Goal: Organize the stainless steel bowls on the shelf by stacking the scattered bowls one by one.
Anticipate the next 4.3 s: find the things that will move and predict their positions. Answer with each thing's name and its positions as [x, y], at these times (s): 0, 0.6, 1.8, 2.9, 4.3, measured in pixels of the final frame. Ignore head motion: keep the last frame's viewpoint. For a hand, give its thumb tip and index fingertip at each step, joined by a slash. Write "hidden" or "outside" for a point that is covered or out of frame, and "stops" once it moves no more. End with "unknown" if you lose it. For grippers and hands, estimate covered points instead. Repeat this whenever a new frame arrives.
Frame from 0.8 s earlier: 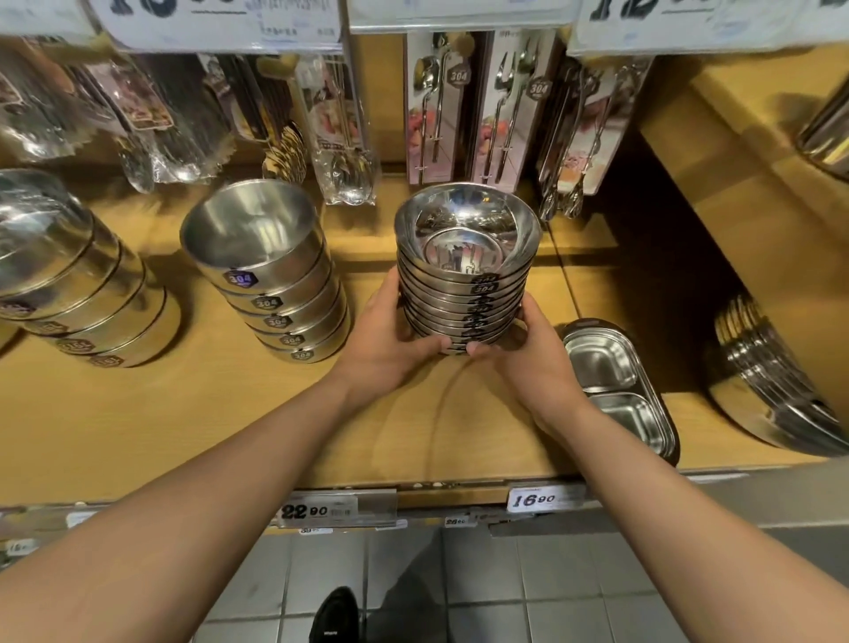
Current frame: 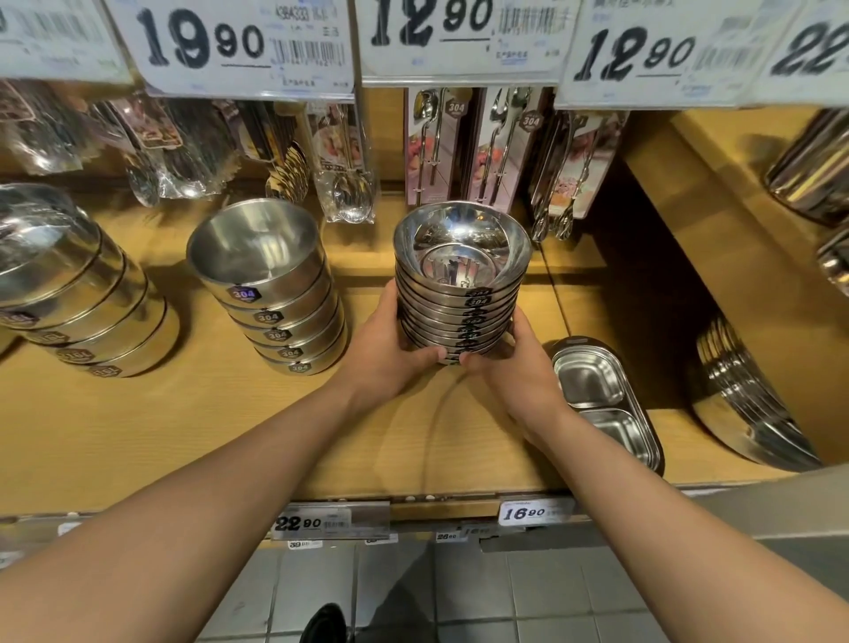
stack of shiny wide steel bowls: [460, 280] [457, 278] [439, 268] stops
left hand: [448, 353]/[422, 279] [446, 357]/[426, 293] [233, 307]/[262, 283] [196, 233]/[244, 248] [191, 230]/[228, 228]
right hand: [457, 358]/[481, 305] [456, 358]/[480, 308] [338, 290]/[330, 286] [321, 238]/[278, 239] [326, 230]/[317, 236]

